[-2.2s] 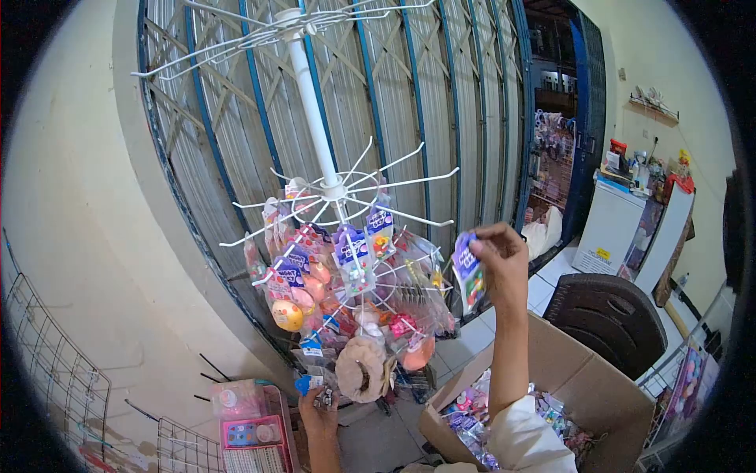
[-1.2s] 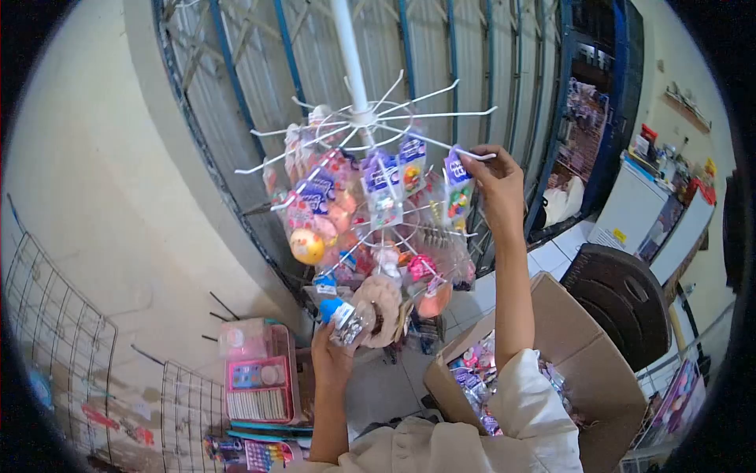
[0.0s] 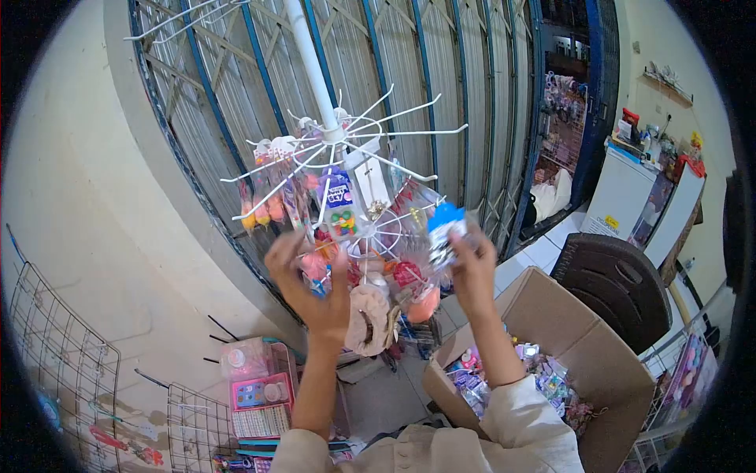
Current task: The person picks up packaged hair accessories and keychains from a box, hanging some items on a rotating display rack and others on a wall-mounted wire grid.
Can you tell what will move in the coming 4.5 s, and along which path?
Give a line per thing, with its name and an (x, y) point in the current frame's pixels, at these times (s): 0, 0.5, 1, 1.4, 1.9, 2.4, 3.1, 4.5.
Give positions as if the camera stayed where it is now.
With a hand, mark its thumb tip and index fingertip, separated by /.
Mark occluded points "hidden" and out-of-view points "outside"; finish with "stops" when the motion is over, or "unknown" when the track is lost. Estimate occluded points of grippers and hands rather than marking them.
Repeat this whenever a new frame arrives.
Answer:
blue-topped packet of clips: (445, 234) (479, 194) (478, 182) (478, 189) (479, 191) (459, 196) (381, 181) (381, 176)
left hand: (325, 251)/(295, 235) (229, 234)/(208, 233) (301, 221)/(299, 214) (212, 219)/(209, 218) (281, 217)/(273, 206) (257, 210)/(254, 197) (251, 253)/(230, 249) (518, 352)/(515, 341)
right hand: (452, 236)/(450, 228) (488, 186)/(482, 184) (487, 174)/(481, 173) (486, 181)/(480, 178) (488, 180)/(482, 177) (463, 188)/(456, 185) (389, 181)/(385, 187) (553, 375)/(558, 369)

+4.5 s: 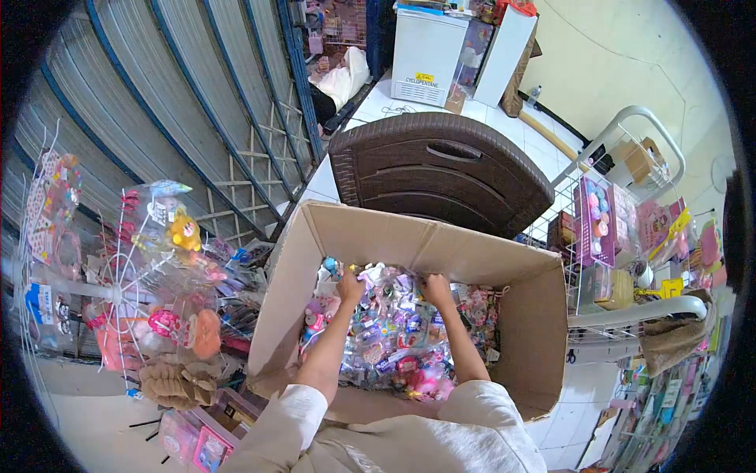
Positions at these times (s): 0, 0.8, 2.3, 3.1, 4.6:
purple packet with green accessory: hidden (296, 250) (127, 363) (80, 432) (48, 356)
purple packet of small charms: hidden (210, 291) (153, 471) hidden (122, 384)
left hand: (364, 280)/(354, 269) (195, 285)/(199, 283) outside/(149, 470) unknown
right hand: (420, 287)/(423, 276) (299, 245)/(291, 235) (131, 399)/(115, 372) unknown

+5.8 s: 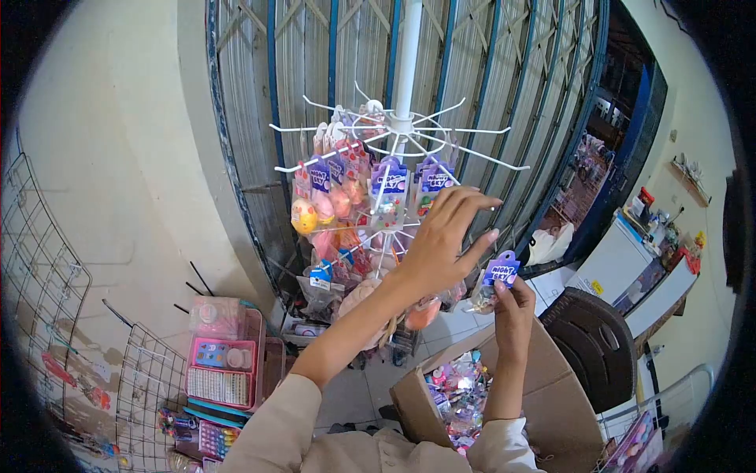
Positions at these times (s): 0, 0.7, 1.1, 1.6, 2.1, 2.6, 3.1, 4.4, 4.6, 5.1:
purple packet of small charms: (494, 281) (492, 264) (471, 255) (447, 249) (436, 239) hidden hidden hidden hidden hidden
purple packet with teal and yellow accessories: hidden hidden hidden hidden hidden hidden hidden (584, 345) (575, 327) (507, 288)
purple packet with pink accessories: hidden hidden hidden hidden hidden hidden hidden (541, 340) (538, 288) (289, 282)
left hand: (492, 236)/(494, 202) (260, 149)/(274, 146) (293, 178)/(275, 152) (335, 177)/(334, 167) (320, 183)/(324, 177) (271, 217)/(255, 216) (512, 373)/(515, 369) (549, 337)/(548, 335) (524, 293)/(526, 298) (298, 279)/(298, 261)
right hand: (498, 283)/(493, 276) (494, 262)/(489, 257) (473, 252)/(468, 246) (449, 244)/(441, 239) (439, 236)/(431, 234) (416, 241)/(432, 223) (521, 406)/(524, 400) (569, 374)/(571, 371) (554, 360)/(556, 360) (500, 310)/(524, 300)

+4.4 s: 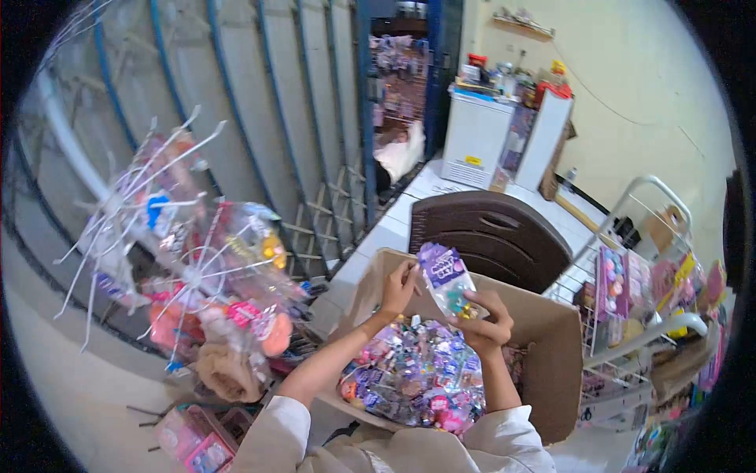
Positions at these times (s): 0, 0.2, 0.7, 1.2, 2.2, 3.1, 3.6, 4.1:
white rotating display rack: (112, 207) (112, 207) (112, 207) (112, 207) (113, 206) (93, 219) (84, 229) (84, 229)
purple packet with teal and yellow accessories: (449, 284) (382, 302) (133, 394) (142, 325) (196, 310) (55, 394) (75, 374) (55, 364)
purple packet with pink accessories: (416, 279) (343, 255) (131, 417) (136, 457) (246, 315) (115, 370) (114, 369) (129, 400)
left hand: (421, 272)/(420, 269) (333, 271)/(341, 272) (132, 411)/(123, 396) (135, 455)/(110, 434) (226, 294)/(235, 289) (90, 374)/(76, 335) (92, 379)/(76, 343) (105, 410)/(93, 375)
right hand: (456, 319)/(453, 319) (404, 340)/(412, 332) (272, 345)/(284, 325) (258, 301)/(263, 271) (328, 272)/(326, 244) (227, 284)/(223, 237) (224, 267)/(219, 224) (188, 264)/(186, 231)

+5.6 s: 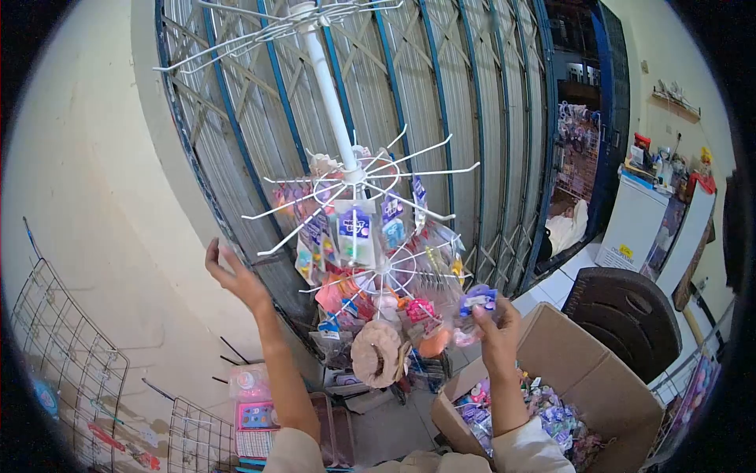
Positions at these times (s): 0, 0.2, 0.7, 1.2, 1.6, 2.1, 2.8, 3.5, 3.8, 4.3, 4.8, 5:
purple packet with pink accessories: (474, 313) (442, 291) (450, 255) (398, 245) (360, 244) (360, 244) (360, 244) (360, 244) (360, 244) (360, 244) hidden hidden
purple packet with purple bows: hidden hidden hidden hidden hidden hidden (559, 398) (535, 316) (445, 314) (366, 293) (362, 265) (363, 244)
purple packet with blue and white accessories: hidden hidden hidden hidden hidden hidden hidden (472, 327) (368, 336) (294, 341) (314, 310) (330, 296)
left hand: (225, 246)/(216, 241) (304, 280)/(275, 259) (334, 264)/(328, 257) (303, 263)/(277, 260) (296, 314)/(279, 307) (545, 383)/(551, 376) (566, 378)/(567, 375) (462, 308)/(455, 304) (348, 317)/(341, 310) (278, 321)/(273, 310) (301, 276)/(301, 269) (318, 264)/(320, 256)
right hand: (473, 309)/(473, 300) (447, 280)/(443, 279) (456, 240)/(446, 238) (404, 235)/(403, 240) (432, 313)/(436, 305) (569, 408)/(571, 402) (569, 401)/(575, 396) (547, 291)/(546, 284) (441, 285)/(437, 277) (348, 265)/(341, 253) (350, 249)/(342, 238) (370, 250)/(366, 237)

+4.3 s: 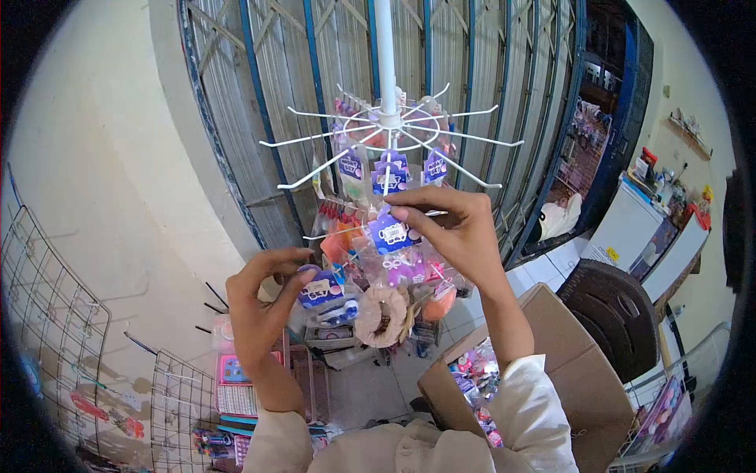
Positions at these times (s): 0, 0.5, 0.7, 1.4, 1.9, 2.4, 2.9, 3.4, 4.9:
purple packet with purple bows: (396, 247) (391, 216) (395, 194) (395, 194) (395, 194) hidden hidden hidden hidden
purple packet with blue and white accessories: (327, 298) (357, 262) (375, 248) (421, 242) (402, 242) (402, 200) stops
purple packet with yellow accessories: hidden hidden hidden hidden hidden hidden hidden (524, 378) (310, 280)
purple packet with pale teal accessories: hidden hidden hidden hidden hidden hidden hidden (546, 393) (441, 266)
left hand: (307, 272)/(302, 260) (345, 220)/(344, 212) (365, 209)/(366, 200) (406, 196)/(418, 201) (379, 196)/(400, 196) (390, 254)/(365, 247) (537, 373)/(537, 364) (530, 382)/(515, 366) (307, 298)/(295, 289)
right hand: (403, 214)/(395, 199) (398, 196)/(392, 183) (422, 201)/(420, 187) (438, 232)/(435, 236) (422, 236)/(422, 234) (470, 250)/(477, 232) (556, 391)/(558, 390) (543, 401)/(555, 397) (443, 259)/(462, 262)

